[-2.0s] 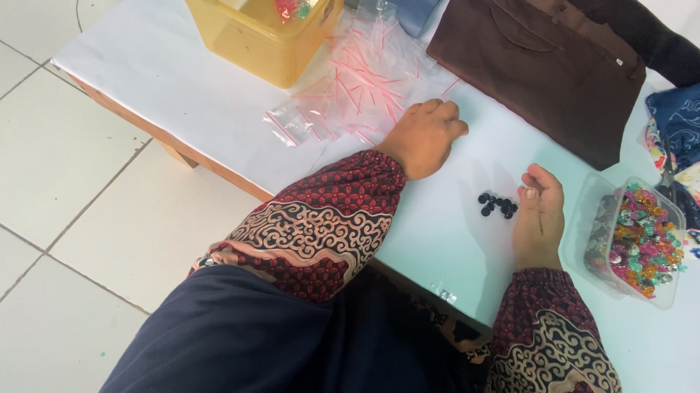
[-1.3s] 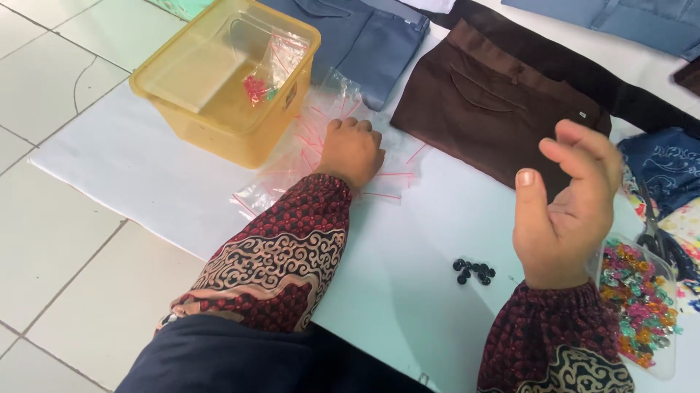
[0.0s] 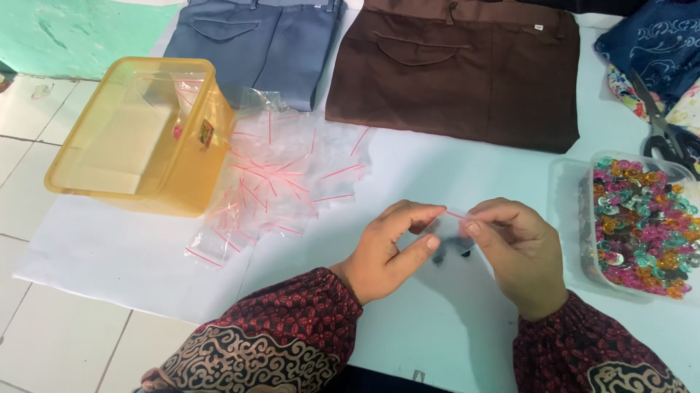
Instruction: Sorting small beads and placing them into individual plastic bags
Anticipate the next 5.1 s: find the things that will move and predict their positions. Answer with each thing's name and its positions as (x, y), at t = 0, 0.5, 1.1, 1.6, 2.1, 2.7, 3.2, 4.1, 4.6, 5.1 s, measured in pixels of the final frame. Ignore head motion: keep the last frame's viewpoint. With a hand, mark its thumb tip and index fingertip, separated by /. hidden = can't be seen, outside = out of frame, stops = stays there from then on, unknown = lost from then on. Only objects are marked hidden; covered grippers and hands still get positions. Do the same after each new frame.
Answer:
small clear zip bag with red seal: (451, 233) (445, 250) (434, 331) (435, 341) (441, 353) (451, 356) (442, 358) (425, 329) (428, 340) (427, 345)
small black beads: (471, 250) (471, 250) (471, 250) (471, 250) (471, 250) (471, 250) (471, 250) (471, 250) (489, 272) (444, 342)
left hand: (433, 237)/(442, 210) (430, 239)/(434, 240) (426, 332)/(424, 334) (426, 339)/(418, 349) (436, 348)/(434, 350) (468, 369)/(456, 327) (459, 361)/(455, 321) (436, 346)/(430, 292) (439, 356)/(437, 303) (446, 375)/(438, 310)
right hand: (470, 224)/(473, 221) (454, 244)/(458, 231) (473, 331)/(484, 332) (450, 338)/(455, 340) (453, 345)/(458, 347) (455, 352)/(463, 362) (445, 354)/(445, 350) (457, 279)/(468, 238) (477, 274)/(470, 264) (448, 355)/(454, 356)

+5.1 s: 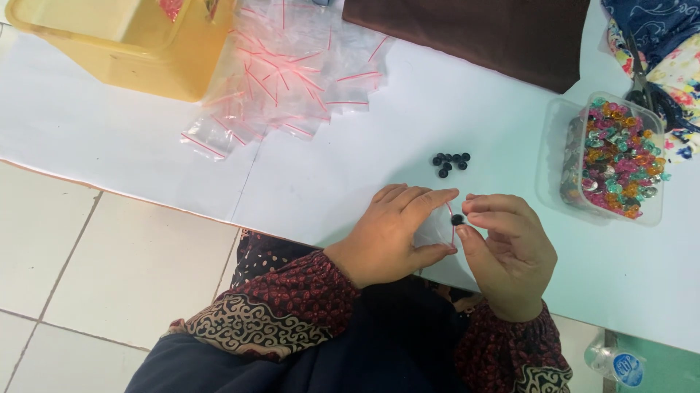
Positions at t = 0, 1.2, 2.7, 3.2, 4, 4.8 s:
small clear zip bag with red seal: (439, 225) (434, 210) (432, 203) (433, 206) (422, 190) (427, 194)
small black beads: (463, 160) (494, 163) hidden hidden hidden hidden
small black beads: hidden (458, 159) (454, 162) (465, 197) hidden hidden
small black beads: hidden hidden hidden (445, 165) hidden (473, 162)
left hand: (452, 250)/(454, 193) (445, 231)/(450, 176) (452, 221)/(449, 167) (450, 227)/(449, 172) (447, 210)/(433, 154) (446, 211)/(441, 159)
right hand: (463, 226)/(474, 222) (483, 163)/(492, 149) (463, 167)/(449, 157) (461, 199)/(473, 204) (448, 176)/(445, 166) (480, 169)/(471, 172)

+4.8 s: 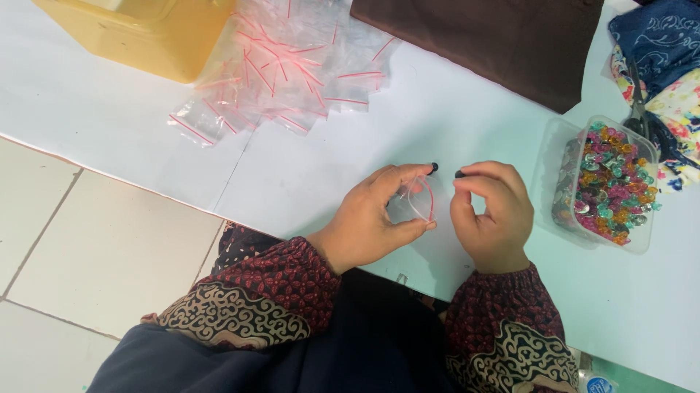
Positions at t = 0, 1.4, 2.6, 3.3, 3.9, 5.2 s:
small clear zip bag with red seal: (411, 202) (415, 200) (413, 204) (442, 212) (430, 227) (437, 233)
left hand: (428, 221)/(429, 168) (429, 221)/(426, 167) (427, 221)/(433, 167) (422, 209)/(427, 204) (430, 219)/(436, 209) (422, 227)/(429, 217)
right hand: (468, 182)/(457, 184) (437, 192)/(433, 190) (426, 209)/(431, 197) (483, 210)/(476, 215) (449, 226)/(466, 214) (448, 238)/(445, 234)

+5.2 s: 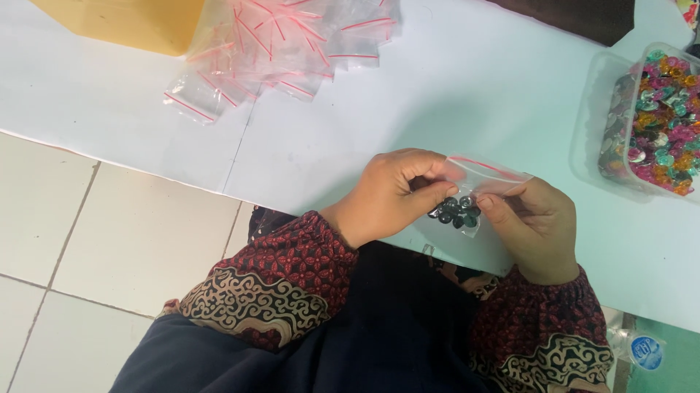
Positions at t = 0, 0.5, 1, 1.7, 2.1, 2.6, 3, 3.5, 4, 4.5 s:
small clear zip bag with red seal: (470, 194) (460, 179) (453, 176) (461, 186) (457, 189) (453, 191) (448, 193) (444, 203) stops
left hand: (452, 189)/(460, 178) (427, 178)/(424, 124) (439, 233)/(448, 207) (437, 232)/(438, 214) (441, 239)/(462, 194) (436, 239)/(451, 197) (420, 237)/(435, 195) (401, 236)/(425, 209) (389, 230)/(428, 208) (394, 229)/(425, 204)
right hand: (483, 199)/(479, 195) (474, 190)/(480, 184) (455, 224)/(463, 197) (459, 225)/(459, 218) (453, 225)/(467, 192) (436, 246)/(457, 188) (442, 251)/(453, 195) (446, 260)/(450, 201) (456, 263)/(450, 199) (456, 273)/(436, 191)

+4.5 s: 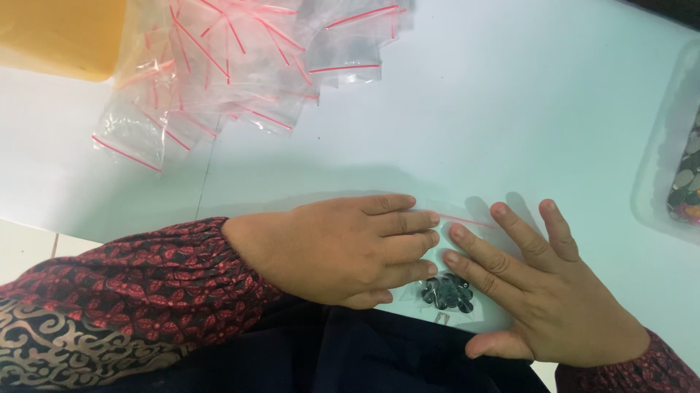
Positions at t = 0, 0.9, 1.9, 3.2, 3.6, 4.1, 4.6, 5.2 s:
small clear zip bag with red seal: (451, 262) (450, 249) (445, 257) (438, 279) (318, 291) outside outside outside
left hand: (390, 299)/(430, 268) (388, 293)/(430, 269) (381, 326)/(420, 282) (378, 327)/(418, 293) (240, 335)/(260, 321) unknown
right hand: (467, 360)/(446, 255) (473, 333)/(460, 269) (452, 347)/(453, 281) (477, 254)/(482, 248) (377, 288)/(382, 284) unknown

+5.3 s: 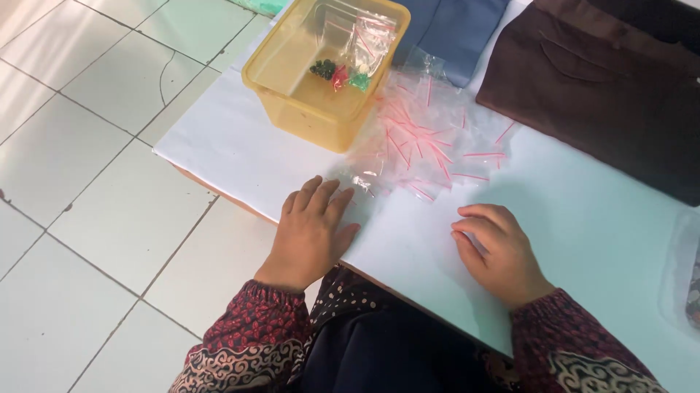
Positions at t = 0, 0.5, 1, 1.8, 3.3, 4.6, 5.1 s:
left hand: (354, 227)/(349, 192) (467, 319)/(492, 291) outside outside outside outside outside
right hand: (457, 231)/(456, 226) (519, 269)/(520, 272) outside outside outside outside outside

